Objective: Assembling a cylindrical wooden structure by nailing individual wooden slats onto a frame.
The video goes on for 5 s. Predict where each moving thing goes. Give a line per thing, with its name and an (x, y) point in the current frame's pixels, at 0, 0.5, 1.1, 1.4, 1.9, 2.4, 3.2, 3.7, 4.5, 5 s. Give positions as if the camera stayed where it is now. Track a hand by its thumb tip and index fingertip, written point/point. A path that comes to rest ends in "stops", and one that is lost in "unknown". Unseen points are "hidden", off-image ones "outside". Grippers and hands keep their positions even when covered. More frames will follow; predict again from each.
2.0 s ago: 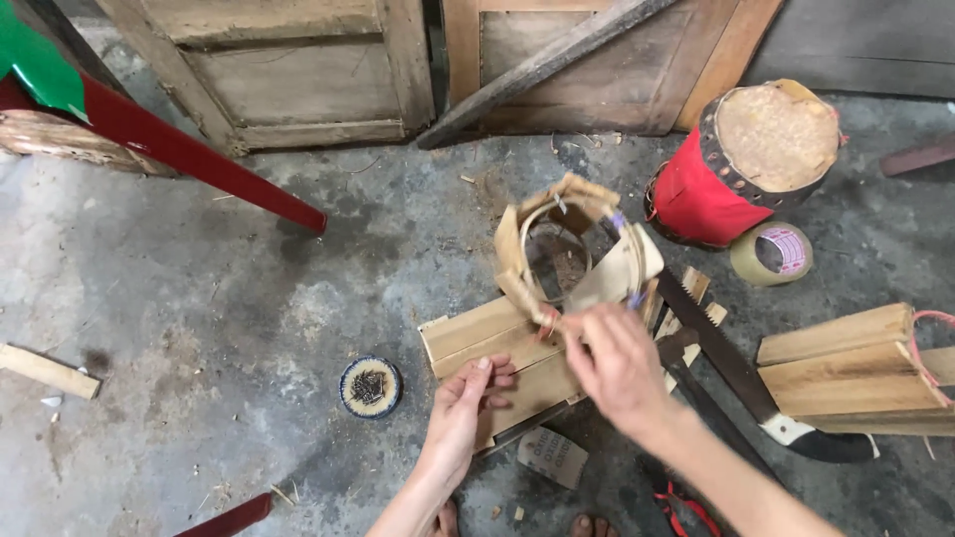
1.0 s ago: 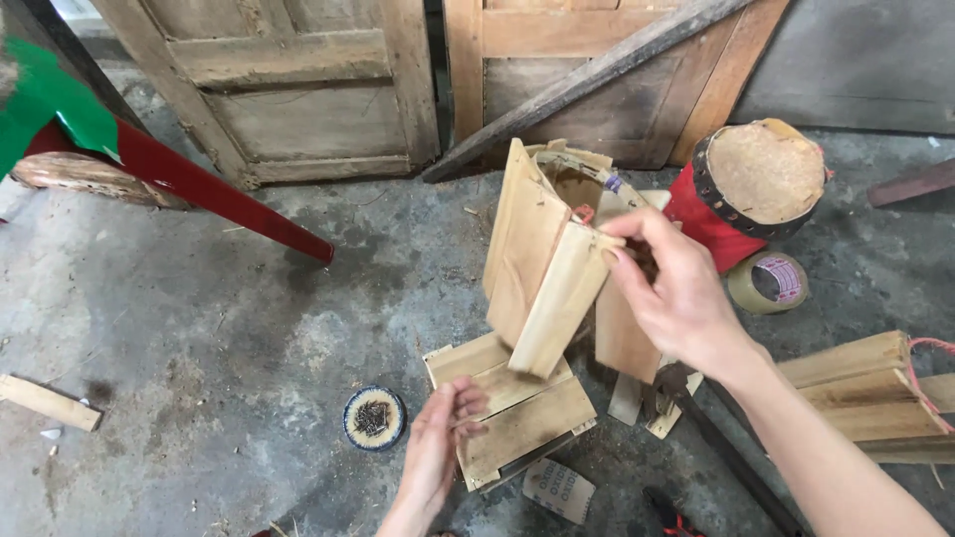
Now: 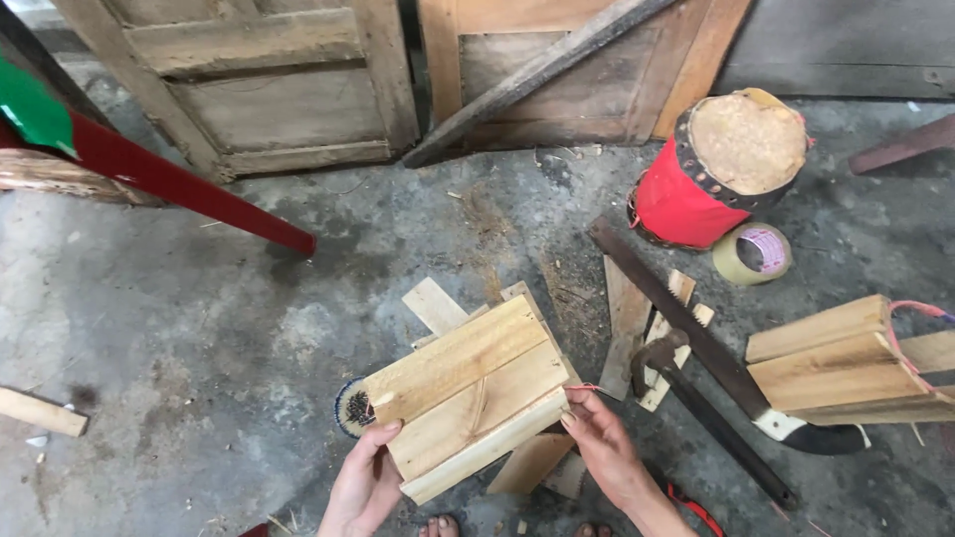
wooden slat cylinder with hoop frame: (470, 395) (466, 395) (456, 393) (460, 393) (462, 397) (459, 391) (452, 381) (460, 379) (452, 379) (451, 375)
left hand: (391, 431)/(414, 417) (377, 414)/(408, 415) (350, 398)/(383, 391) (337, 405)/(385, 390) (345, 431)/(389, 398) (364, 410)/(391, 403) (375, 396)/(394, 390) (357, 399)/(393, 383) (420, 412)/(403, 395) (417, 409)/(397, 389)
right hand: (566, 423)/(558, 395) (562, 379)/(556, 351) (550, 387)/(547, 359) (555, 386)/(549, 361) (552, 388)/(549, 359) (545, 413)/(540, 351) (540, 400)/(541, 358) (546, 397)/(545, 360) (548, 393)/(539, 360) (560, 387)/(556, 352)

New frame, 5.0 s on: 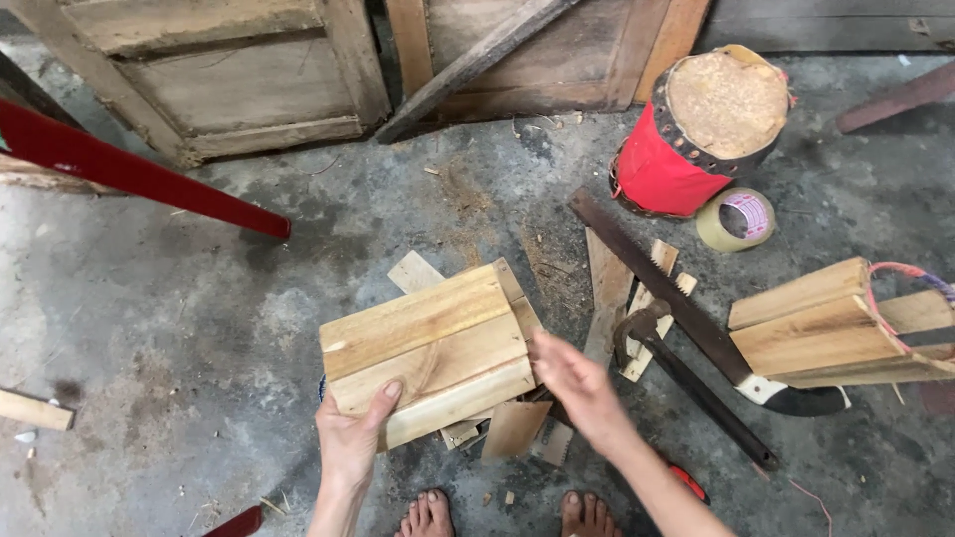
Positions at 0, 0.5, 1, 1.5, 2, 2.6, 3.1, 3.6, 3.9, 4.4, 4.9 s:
claw hammer: (686, 382) (686, 382) (680, 361) (651, 373) (573, 383) (595, 385) (601, 383) (576, 371) (586, 369) (588, 378) (639, 365)
right hand: (539, 361)/(536, 327) (697, 414)/(711, 381) (677, 377)/(691, 351) (651, 416)/(660, 407) (584, 426)/(583, 399) (596, 430)/(603, 404) (610, 437)/(618, 399) (590, 414)/(591, 383) (600, 411)/(595, 382) (602, 424)/(602, 391) (640, 413)/(643, 395)

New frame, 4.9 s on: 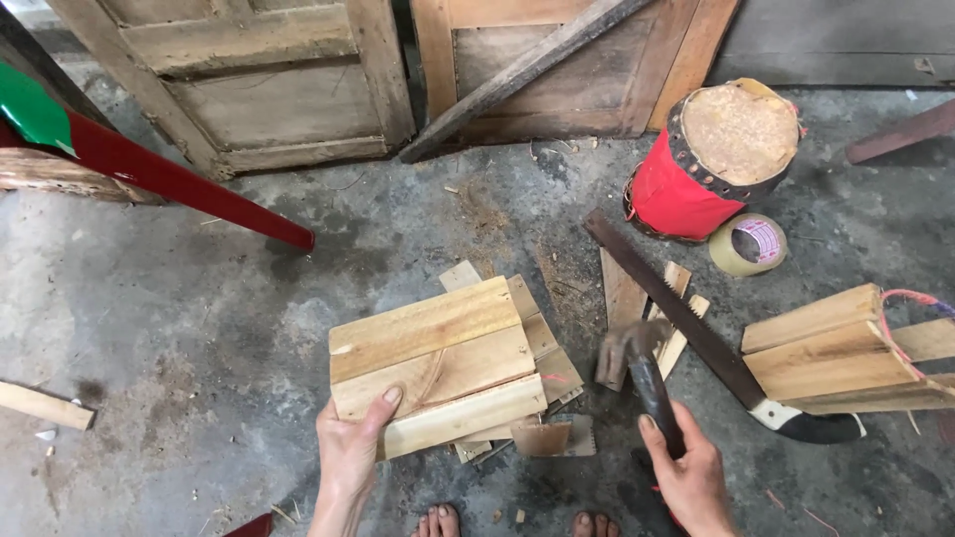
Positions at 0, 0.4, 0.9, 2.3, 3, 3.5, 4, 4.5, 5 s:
wooden slat cylinder with hoop frame: (437, 365) (429, 361) (423, 360) (435, 365) (433, 366) (436, 367) (434, 370) (427, 354) (426, 347)
claw hammer: (646, 382) (660, 429) (667, 432) (660, 394) stops
left hand: (391, 396)/(380, 385) (380, 392)/(370, 379) (371, 387)/(360, 376) (388, 391)/(378, 380) (381, 396)/(371, 383) (383, 390)/(375, 383) (374, 385)/(374, 383) (360, 352)/(371, 362) (359, 347)/(372, 355)
right hand: (646, 429)/(650, 413) (660, 461)/(674, 443) (669, 462)/(687, 429) (537, 373)/(518, 360) (548, 377)/(521, 357) (541, 377)/(520, 354) (546, 363)/(521, 359) (532, 352)/(515, 345) (526, 343)/(506, 330)

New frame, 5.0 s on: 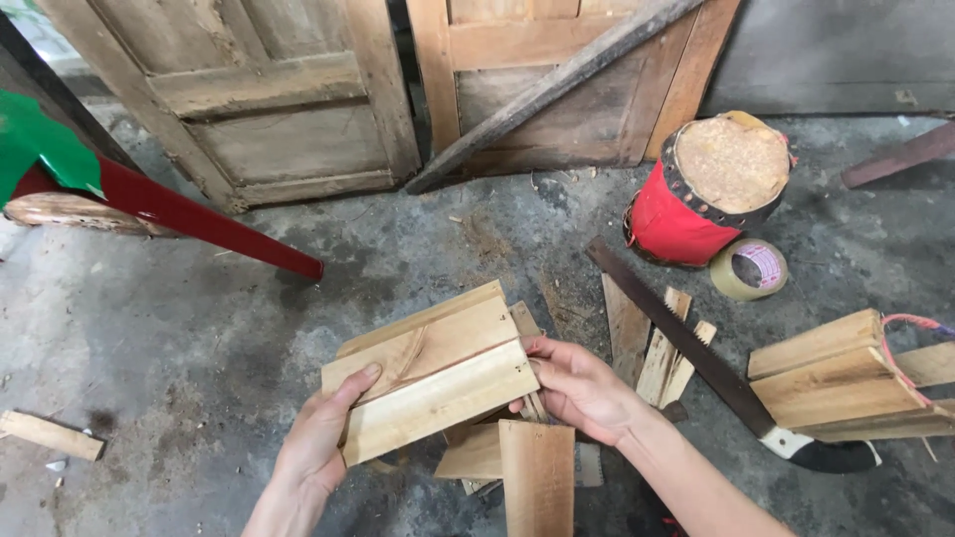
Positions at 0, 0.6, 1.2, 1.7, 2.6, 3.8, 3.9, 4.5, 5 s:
wooden slat cylinder with hoop frame: (433, 373) (433, 371) (440, 374) (439, 383) (446, 387) (454, 399) (452, 401) (448, 392) (435, 390)
left hand: (367, 374)/(379, 382) (371, 375)/(374, 380) (384, 387)/(379, 385) (384, 409)/(374, 394) (395, 418)/(389, 394) (382, 401)/(390, 429) (382, 403)/(390, 424) (404, 427)/(401, 422) (391, 424)/(386, 416)
right hand: (531, 369)/(511, 356) (537, 369)/(519, 353) (545, 355)/(513, 348) (544, 366)/(518, 375) (544, 384)/(521, 379) (548, 427)/(532, 431) (545, 430)/(529, 431) (543, 412)/(525, 413) (536, 419)/(525, 386)

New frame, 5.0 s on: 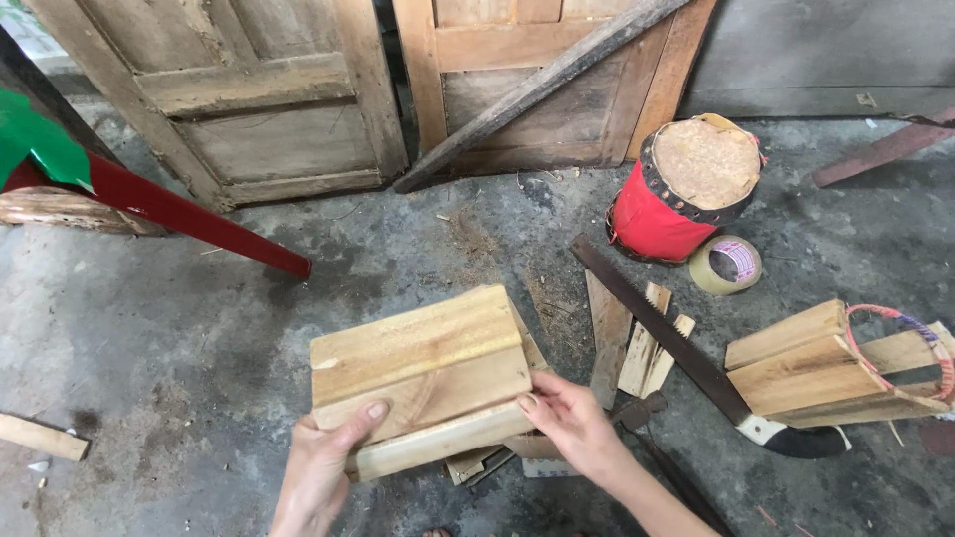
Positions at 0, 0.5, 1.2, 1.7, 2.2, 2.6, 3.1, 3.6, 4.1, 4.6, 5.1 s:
wooden slat cylinder with hoop frame: (424, 382) (375, 364) (369, 432) (393, 471) (390, 452) (387, 425) (398, 430) stops
claw hammer: (668, 462) (663, 462) (716, 479) hidden outside (584, 515) (572, 505) (609, 519) (613, 523) (608, 529) (587, 524)
left hand: (380, 416)/(375, 409) (314, 388)/(307, 373) (272, 475)/(282, 422) (321, 498)/(327, 465) (332, 486)/(336, 468) (336, 467)/(337, 447) (346, 474)/(348, 456) (338, 472)/(335, 454) (338, 467)/(340, 450) (345, 466)/(339, 446) (345, 460)/(342, 439)
right hand: (523, 409)/(512, 377) (678, 513)/(702, 485) outside/(747, 508) outside outside (563, 529)/outside (554, 521)/outside (584, 536)/outside outside outside outside

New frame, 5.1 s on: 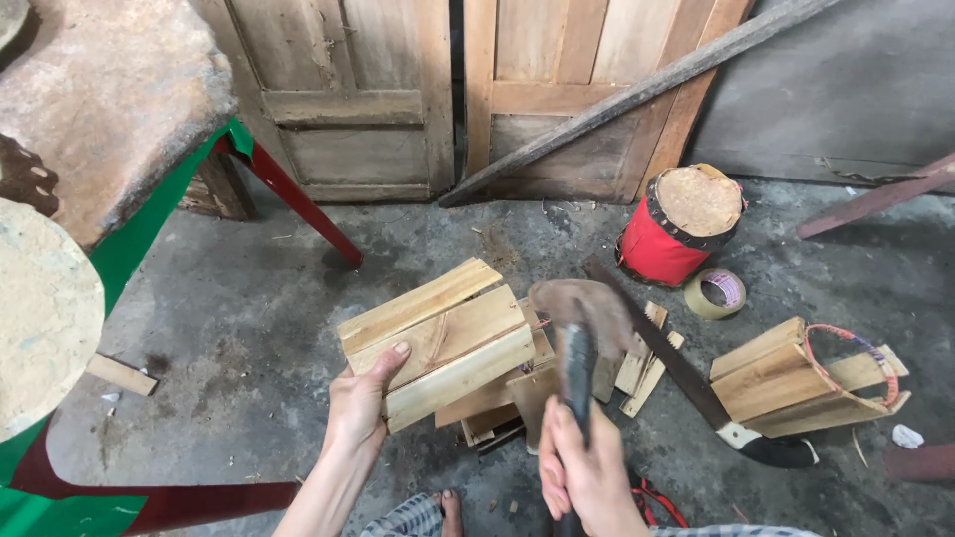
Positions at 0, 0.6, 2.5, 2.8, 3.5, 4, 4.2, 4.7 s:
wooden slat cylinder with hoop frame: (437, 343) (445, 356) (450, 298) (449, 301) (463, 332) (471, 332) (477, 331) (492, 331)
claw hammer: (576, 370) (562, 369) (699, 512) hidden hidden hidden hidden hidden
left hand: (398, 352)/(392, 348) (406, 361)/(400, 363) (396, 294)/(378, 296) (394, 294)/(375, 295) (424, 338)/(400, 336) (430, 349)/(412, 344) (438, 347)/(419, 342) (455, 346)/(431, 340)
right hand: (556, 412)/(540, 419) (553, 401)/(542, 420) (447, 481)/(449, 475) (636, 460)/(634, 442) (583, 332)/(550, 311) (578, 336)/(555, 317) (582, 324)/(562, 310) (594, 323)/(578, 308)

